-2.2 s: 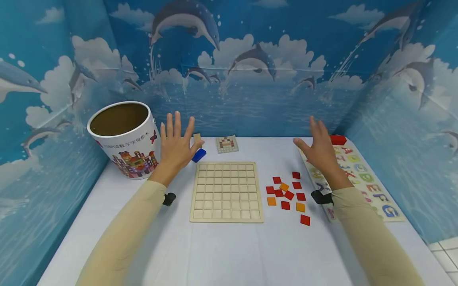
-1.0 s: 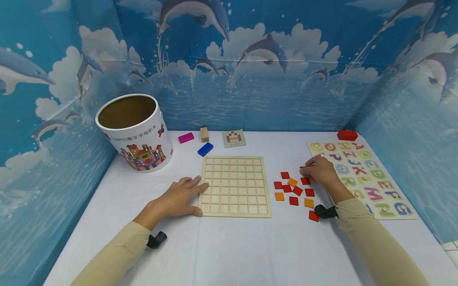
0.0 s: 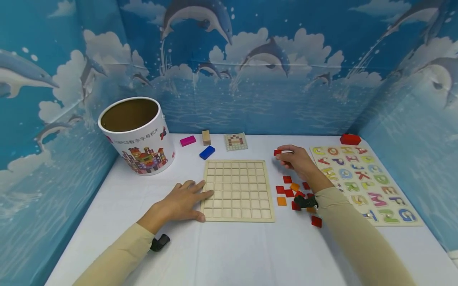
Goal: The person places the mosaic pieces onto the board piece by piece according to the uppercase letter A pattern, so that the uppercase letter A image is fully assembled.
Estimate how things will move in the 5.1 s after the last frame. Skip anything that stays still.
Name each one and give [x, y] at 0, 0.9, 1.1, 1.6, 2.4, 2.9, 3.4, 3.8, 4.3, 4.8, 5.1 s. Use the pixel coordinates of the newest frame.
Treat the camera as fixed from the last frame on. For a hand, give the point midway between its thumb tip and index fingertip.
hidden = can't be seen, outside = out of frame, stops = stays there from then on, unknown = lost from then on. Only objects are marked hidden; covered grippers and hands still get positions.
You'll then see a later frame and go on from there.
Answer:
red square mosaic tile: [278, 153] [235, 163] stops
red square mosaic tile: [287, 180] [287, 180] [287, 180] [287, 180] [287, 180] [287, 180] [287, 179] [287, 171] [271, 164] [245, 170] [244, 171]
right hand: [284, 152] [242, 164] [244, 162] [301, 164] [307, 174] [299, 175] [291, 181] [292, 172] [277, 164] [252, 171] [251, 172]

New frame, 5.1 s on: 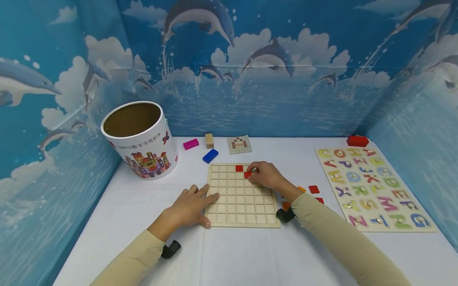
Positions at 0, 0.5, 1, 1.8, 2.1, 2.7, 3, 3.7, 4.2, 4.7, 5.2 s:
red square mosaic tile: [313, 189] [313, 189] [313, 189] [313, 187] [313, 187] [312, 178] [296, 169] [257, 181] stops
right hand: [255, 175] [258, 173] [312, 170] [319, 186] [319, 188] [315, 179] [303, 168] [265, 182] [271, 176] [307, 179] [292, 189]

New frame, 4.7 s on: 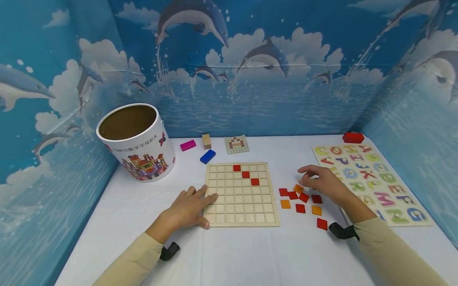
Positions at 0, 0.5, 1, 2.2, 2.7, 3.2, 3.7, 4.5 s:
red square mosaic tile: [283, 191] [283, 191] [283, 191] [262, 184] [256, 189] stops
right hand: [304, 177] [290, 187] [288, 191] [269, 184] [264, 190] [290, 179] [322, 193] [321, 200]

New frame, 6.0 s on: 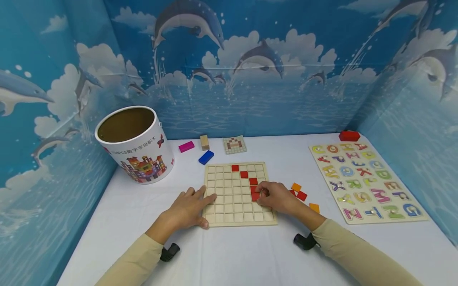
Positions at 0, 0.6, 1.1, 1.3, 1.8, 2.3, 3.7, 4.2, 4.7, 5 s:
red square mosaic tile: [320, 221] [320, 221] [320, 221] [320, 222] [319, 222] [319, 215] [227, 175] stops
right hand: [264, 198] [299, 178] [324, 214] [326, 220] [323, 224] [318, 216] [234, 175] [273, 164] [306, 190] [307, 194]

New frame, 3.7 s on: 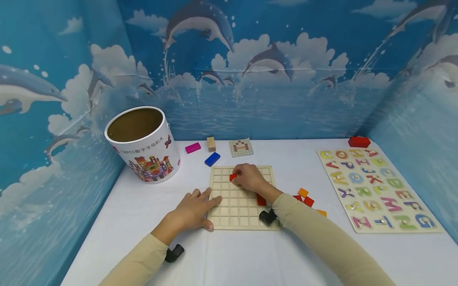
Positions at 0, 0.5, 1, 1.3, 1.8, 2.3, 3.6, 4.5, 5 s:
red square mosaic tile: [308, 202] [308, 202] [308, 202] [307, 200] [308, 198] [311, 192] [226, 183] stops
right hand: [239, 178] [280, 168] [314, 195] [314, 200] [312, 199] [312, 195] [232, 185] [285, 178] [321, 205]

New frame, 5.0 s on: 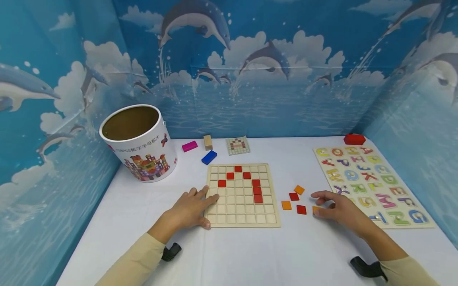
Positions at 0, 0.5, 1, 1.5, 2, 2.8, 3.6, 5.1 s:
red square mosaic tile: [301, 210] [301, 210] [300, 210] [302, 209] [285, 191] [222, 190] stops
right hand: [317, 203] [306, 209] [305, 211] [304, 212] [288, 191] [230, 192] [244, 187] [303, 196]

